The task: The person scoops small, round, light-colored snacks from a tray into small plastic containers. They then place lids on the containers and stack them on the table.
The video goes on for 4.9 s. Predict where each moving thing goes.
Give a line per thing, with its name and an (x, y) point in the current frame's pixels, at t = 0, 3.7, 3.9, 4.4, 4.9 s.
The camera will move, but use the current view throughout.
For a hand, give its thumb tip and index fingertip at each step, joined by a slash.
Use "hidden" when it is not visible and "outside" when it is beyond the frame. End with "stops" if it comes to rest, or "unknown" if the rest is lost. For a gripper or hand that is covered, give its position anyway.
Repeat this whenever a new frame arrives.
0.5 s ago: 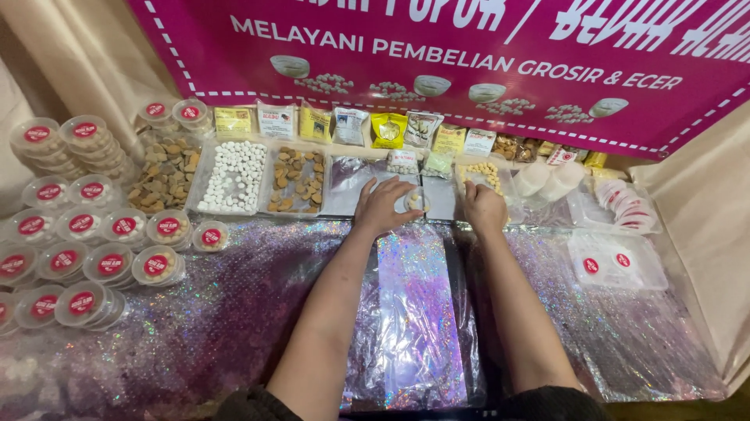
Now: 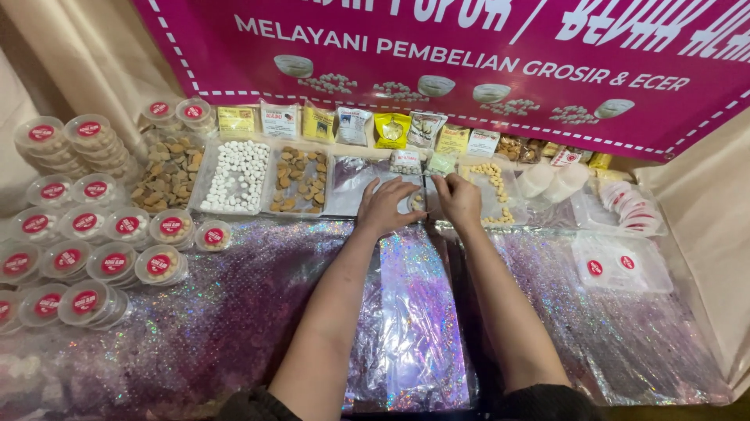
left hand: (427, 215)/(419, 188) outside (480, 361)/(496, 317) (422, 226)/(409, 186) (422, 217)/(411, 187)
right hand: (432, 177)/(442, 194) (517, 254)/(520, 256) (521, 224)/(522, 225) (480, 192)/(477, 183) (461, 194)/(457, 188)

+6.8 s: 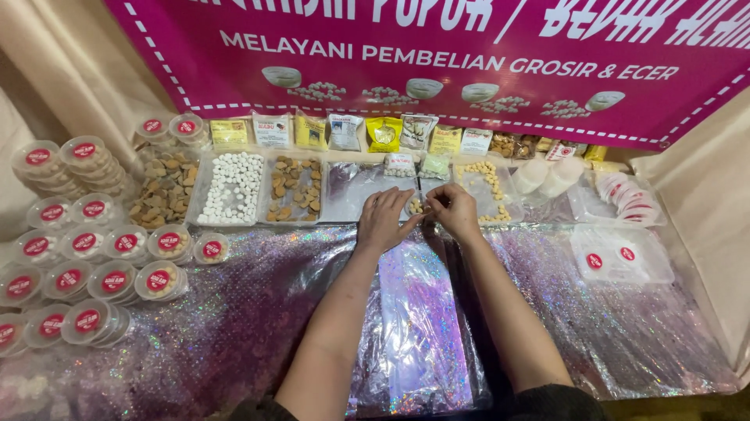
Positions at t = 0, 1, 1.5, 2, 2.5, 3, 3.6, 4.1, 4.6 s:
right hand: (427, 202)/(428, 197) (470, 194)/(463, 185) (476, 209)/(468, 203) (476, 212)/(471, 206) (469, 197)/(472, 194) (428, 201)/(428, 197) stops

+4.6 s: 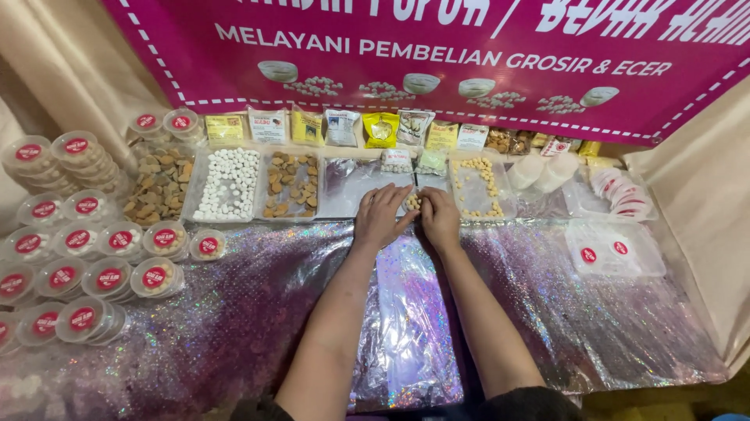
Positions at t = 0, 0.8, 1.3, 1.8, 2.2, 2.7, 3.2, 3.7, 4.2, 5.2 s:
right hand: (425, 197)/(419, 193) (425, 199)/(419, 195) (426, 197)/(427, 185) (422, 196)/(431, 181) (461, 174)/(456, 166) (454, 183)/(449, 182) (459, 172)/(458, 166) (420, 188)/(420, 185) (419, 199)/(417, 196) (608, 245)/(604, 247)

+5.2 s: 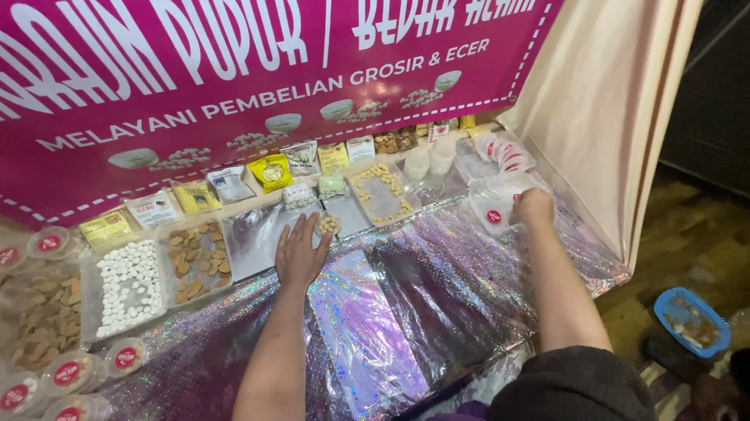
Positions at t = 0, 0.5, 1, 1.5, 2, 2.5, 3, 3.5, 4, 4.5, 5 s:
small clear lid with red label: (517, 199) (515, 201) (486, 153) (331, 214) (323, 223) (323, 226) (325, 225) (321, 225) (323, 223) (309, 230) (300, 230)
left hand: (331, 233)/(317, 215) (329, 234)/(315, 214) (333, 231)/(318, 213) (333, 231)/(319, 212) (332, 229)/(322, 209) (329, 228)/(324, 211) (329, 227)/(328, 216) (325, 227)/(324, 217) (324, 218)/(326, 212) (310, 208)/(316, 218) (290, 211)/(301, 218)
right hand: (520, 197)/(519, 199) (517, 200)/(519, 203) (478, 163)/(481, 161) (345, 227)/(345, 218) (343, 248)/(339, 225) (344, 238)/(337, 218) (336, 228)/(339, 217) (333, 229)/(338, 228) (332, 228)/(336, 227) (322, 234)/(322, 231) (308, 207)/(316, 218)

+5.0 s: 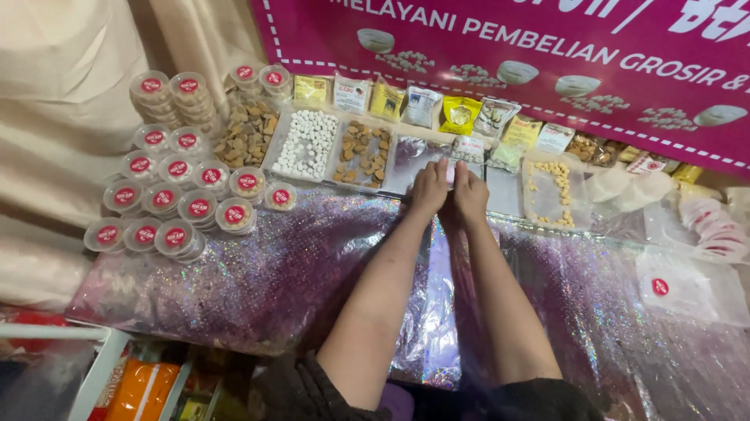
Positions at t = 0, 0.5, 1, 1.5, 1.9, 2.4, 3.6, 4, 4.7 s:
small clear plastic cup of yellow snacks: (456, 182) (449, 180) hidden hidden hidden hidden (427, 170) (304, 180) (281, 193)
small clear lid with red label: (450, 174) (449, 174) (448, 175) (445, 178) (443, 177) (447, 178) (427, 166) (303, 175) (280, 188)
left hand: (443, 153)/(441, 166) (446, 147)/(449, 168) (447, 152)/(449, 171) (438, 149)/(437, 172) (438, 147)/(438, 172) (450, 151)/(444, 175) (427, 192)/(428, 155) (309, 195)/(298, 164) (290, 205)/(273, 173)
right hand: (459, 159)/(455, 173) (456, 155)/(452, 169) (465, 146)/(449, 177) (452, 152)/(446, 171) (447, 155)/(443, 170) (456, 150)/(446, 175) (481, 148)/(448, 170) (469, 149)/(446, 171) (459, 151)/(447, 172)

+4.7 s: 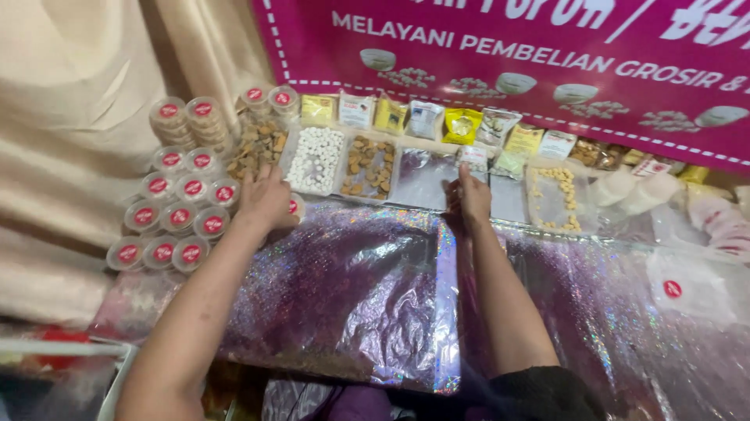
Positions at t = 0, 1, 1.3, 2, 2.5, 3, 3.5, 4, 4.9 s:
small empty clear plastic cup: hidden hidden (663, 184) (663, 184) (663, 184) (664, 185) (718, 154) (555, 141) (463, 189)
left hand: (301, 223)/(284, 192) (369, 195)/(356, 178) (434, 218)/(438, 184) (446, 217)/(441, 180) (443, 216)/(442, 178) (443, 215)/(443, 176) (443, 215)/(443, 176) (447, 213)/(443, 176) (449, 215)/(446, 179)
right hand: (463, 164)/(452, 185) (455, 166)/(443, 189) (464, 166)/(446, 188) (476, 173)/(474, 179) (654, 184)/(670, 163) (651, 192)/(668, 174) (702, 160)/(742, 141) (529, 155)/(552, 131) (450, 195)/(477, 172)

